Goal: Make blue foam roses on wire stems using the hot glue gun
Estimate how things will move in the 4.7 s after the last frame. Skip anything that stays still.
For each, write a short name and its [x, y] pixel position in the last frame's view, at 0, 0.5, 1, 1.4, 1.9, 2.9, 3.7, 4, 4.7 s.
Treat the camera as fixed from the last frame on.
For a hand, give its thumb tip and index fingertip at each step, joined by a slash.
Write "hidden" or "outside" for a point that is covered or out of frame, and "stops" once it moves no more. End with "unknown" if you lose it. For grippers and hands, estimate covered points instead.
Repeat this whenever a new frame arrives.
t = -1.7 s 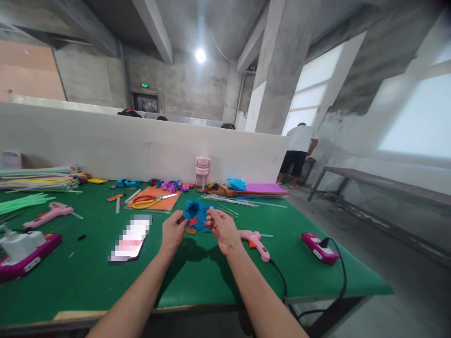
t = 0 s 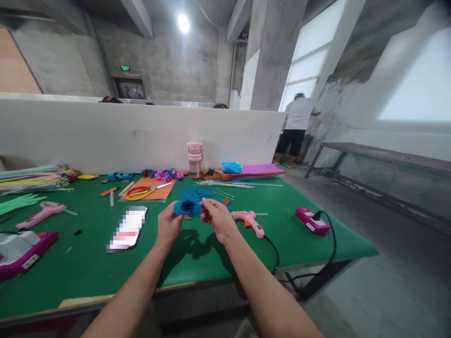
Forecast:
blue foam rose on wire stem: [188, 206] [191, 206] [189, 207] [190, 208] [193, 208] [190, 201] [193, 200] stops
right hand: [203, 199]/[201, 206] [201, 203]/[201, 203] [204, 199]/[204, 204] [200, 204]/[200, 209] [204, 205]/[203, 210] [202, 205]/[199, 206] [208, 202]/[204, 203] [195, 212]/[195, 206] [202, 207]/[198, 204]

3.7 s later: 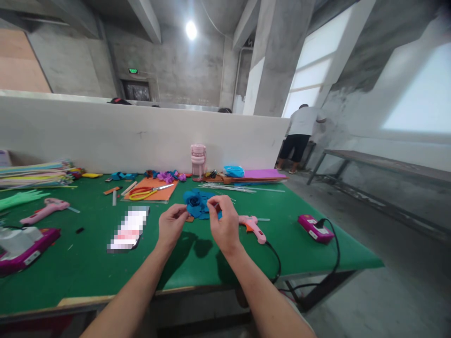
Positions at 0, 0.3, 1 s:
right hand: [211, 205]/[207, 205] [198, 214]/[198, 208] [205, 210]/[201, 206]

